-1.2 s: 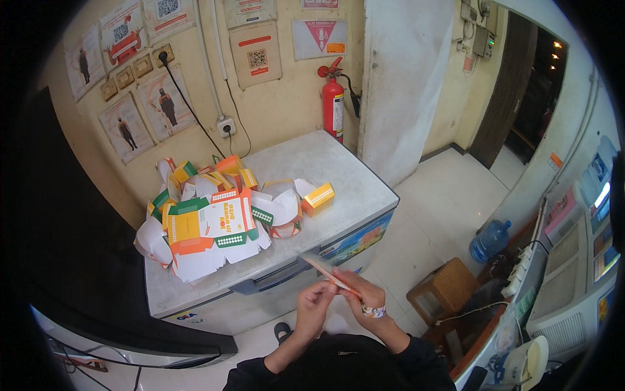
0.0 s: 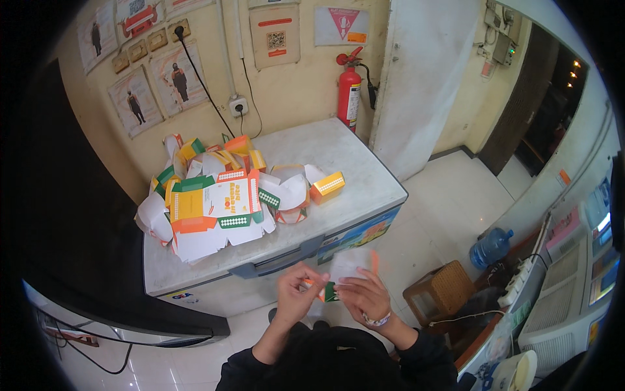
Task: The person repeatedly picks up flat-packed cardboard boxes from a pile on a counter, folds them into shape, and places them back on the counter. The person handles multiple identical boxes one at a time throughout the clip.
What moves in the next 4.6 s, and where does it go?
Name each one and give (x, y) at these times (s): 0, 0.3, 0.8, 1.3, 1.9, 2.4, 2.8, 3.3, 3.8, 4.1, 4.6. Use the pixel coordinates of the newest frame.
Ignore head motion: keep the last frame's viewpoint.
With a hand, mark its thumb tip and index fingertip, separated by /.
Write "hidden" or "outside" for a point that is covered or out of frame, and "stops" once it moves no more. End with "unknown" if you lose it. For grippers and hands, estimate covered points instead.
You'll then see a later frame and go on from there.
yellow, green and orange cardboard food box: (347, 274) (348, 266) (345, 261) (309, 217) (290, 144) stops
yellow, green and orange cardboard food box: (215, 201) (215, 201) (215, 201) (215, 201) (213, 211) (206, 202) (277, 234) (348, 247) (381, 284) (392, 261) (411, 218)
left hand: (326, 277)/(322, 282) (342, 285)/(338, 285) (328, 284)/(324, 284) (237, 218)/(230, 218) (184, 235)/(166, 228) (186, 189)/(185, 192) (249, 217)/(245, 219) (303, 250)/(308, 243) (382, 279)/(382, 275) (397, 286)/(401, 279) (400, 243)/(406, 235)
right hand: (343, 294)/(343, 294) (349, 289)/(350, 290) (333, 285)/(333, 285) (266, 234)/(257, 224) (201, 190)/(204, 181) (195, 205)/(191, 202) (259, 228)/(255, 222) (367, 231)/(394, 219) (401, 305)/(403, 302) (409, 283)/(413, 281) (377, 260)/(403, 235)

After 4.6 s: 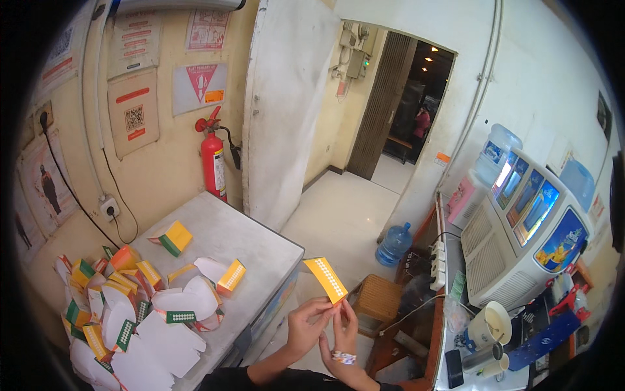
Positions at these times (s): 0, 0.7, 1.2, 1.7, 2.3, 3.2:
yellow, green and orange cardboard food box: (327, 282) (340, 317) (337, 291) (349, 300) (349, 287) (325, 278)
left hand: (332, 312)/(334, 303) (300, 285)/(296, 267) (318, 315)/(324, 300) (327, 312)/(336, 308) (327, 309)/(333, 301) (333, 303)/(332, 291)
right hand: (320, 335)/(333, 306) (347, 328)/(354, 319) (379, 316)/(379, 316) (378, 325)/(379, 325) (379, 316)/(385, 314) (334, 325)/(350, 309)

